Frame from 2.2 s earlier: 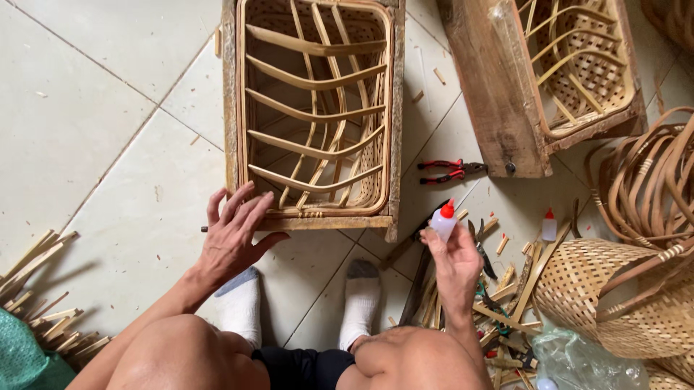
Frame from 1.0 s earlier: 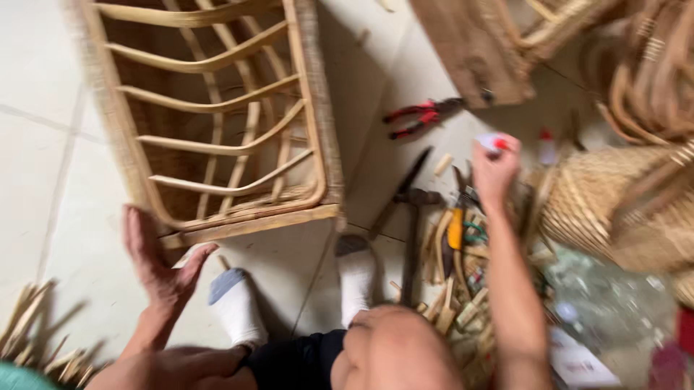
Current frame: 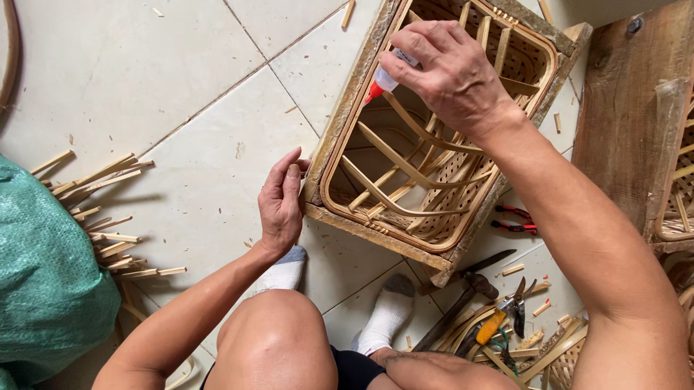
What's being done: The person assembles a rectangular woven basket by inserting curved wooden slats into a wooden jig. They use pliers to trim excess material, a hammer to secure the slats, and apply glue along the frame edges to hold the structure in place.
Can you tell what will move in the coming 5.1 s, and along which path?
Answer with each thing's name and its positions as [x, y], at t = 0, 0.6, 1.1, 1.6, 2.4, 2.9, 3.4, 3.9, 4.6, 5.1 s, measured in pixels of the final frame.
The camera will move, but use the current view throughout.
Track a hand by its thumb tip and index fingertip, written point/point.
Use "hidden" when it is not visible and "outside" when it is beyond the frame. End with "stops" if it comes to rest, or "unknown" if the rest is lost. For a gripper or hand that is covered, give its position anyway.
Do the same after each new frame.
wooden jig with five-rib basket: [439, 130] [436, 135] [424, 135] [424, 135] [432, 131] [430, 119] [444, 129] [448, 137] [437, 153] outside
glue bottle with red cap: [388, 77] [375, 111] [462, 124] [591, 300] [590, 287] stops
hammer: [460, 303] [460, 303] [460, 303] [460, 303] [490, 307] [606, 108] [581, 137] [473, 336] [487, 341] [487, 341]
bunch of bamboo strips: hidden hidden hidden [457, 348] [537, 232] [630, 95] [569, 230] [548, 225] stops
left hand: [294, 172]/[298, 151] [293, 170]/[297, 149] [292, 173]/[293, 153] [306, 158]/[304, 140] [328, 191]/[315, 157] [311, 184]/[313, 166] [340, 227]/[321, 171] [336, 222]/[326, 174] [331, 262]/[325, 239] [268, 168]/[258, 156]
right hand: [410, 59]/[392, 57] [392, 87]/[381, 86] [466, 121]/[474, 97] [557, 283]/[567, 285] [473, 307]/[469, 308] [597, 67]/[569, 84] [553, 148]/[536, 145] [448, 328]/[458, 321] [456, 282]/[465, 276] [416, 120]/[430, 98]

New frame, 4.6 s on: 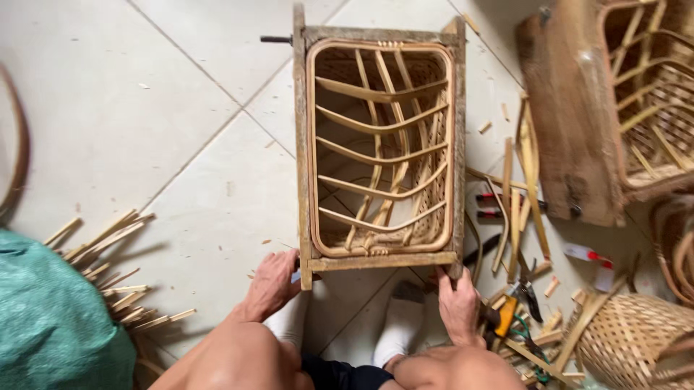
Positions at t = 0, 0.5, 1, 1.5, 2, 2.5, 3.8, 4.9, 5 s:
wooden jig with five-rib basket: [381, 152] [195, 62] [192, 16] outside stops
wooden jig with four-rib basket: [616, 103] [616, 103] [616, 103] [616, 103] [616, 103] [616, 103] [597, 129] [406, 150] [400, 161]
bunch of bamboo strips: [517, 190] [517, 190] [517, 190] [484, 180] [469, 174] [417, 246] [415, 253] [454, 236] [461, 235]
left hand: [312, 278]/[301, 258] [233, 208]/[222, 199] [218, 92]/[205, 74] [244, 269]/[238, 255] [250, 262]/[244, 251] [241, 266]/[235, 258] [249, 230]/[246, 220] [307, 190]/[315, 147] [308, 209]/[313, 168]
right hand: [441, 267]/[449, 259] [346, 128]/[355, 105] [444, 209]/[473, 184] [482, 146]/[521, 135] [455, 170]/[459, 163] [424, 236]/[426, 214] [543, 22]/[552, 33] [397, 259]/[407, 246] [400, 243]/[415, 227]

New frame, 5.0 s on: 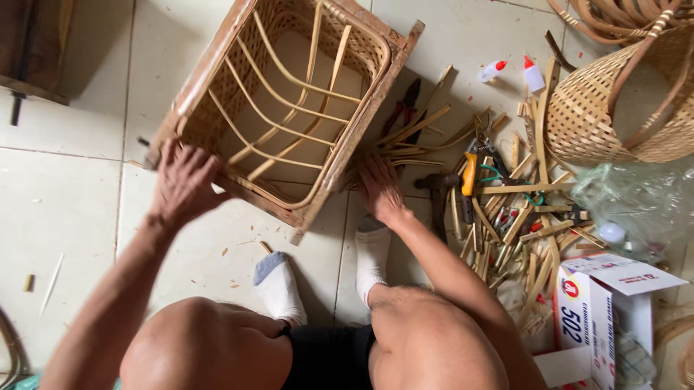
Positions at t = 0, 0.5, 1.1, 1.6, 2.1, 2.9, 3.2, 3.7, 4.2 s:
wooden jig with four-rib basket: [284, 106] [285, 110] [296, 91] [293, 67] [271, 87] [237, 90] [232, 89] [214, 101] [200, 88]
hammer: [438, 206] [438, 206] [438, 206] [438, 206] [438, 206] [429, 161] [403, 152] [348, 200] [253, 172]
bunch of bamboo strips: [403, 141] [459, 138] [449, 131] stops
left hand: [241, 196]/[221, 159] [301, 221]/[279, 199] [303, 203]/[294, 185] [260, 207]/[272, 184] [273, 204]/[264, 184] [236, 170]/[225, 149] [239, 176]/[225, 152] [238, 186]/[220, 165] [208, 195]/[227, 176]
right hand: [357, 181]/[359, 159] [409, 192]/[416, 168] [386, 143]/[403, 117] [396, 155]/[403, 138] [440, 226]/[458, 210] [428, 176]/[418, 171] [406, 167]/[402, 171] [354, 211]/[356, 203] [270, 181]/[258, 170]

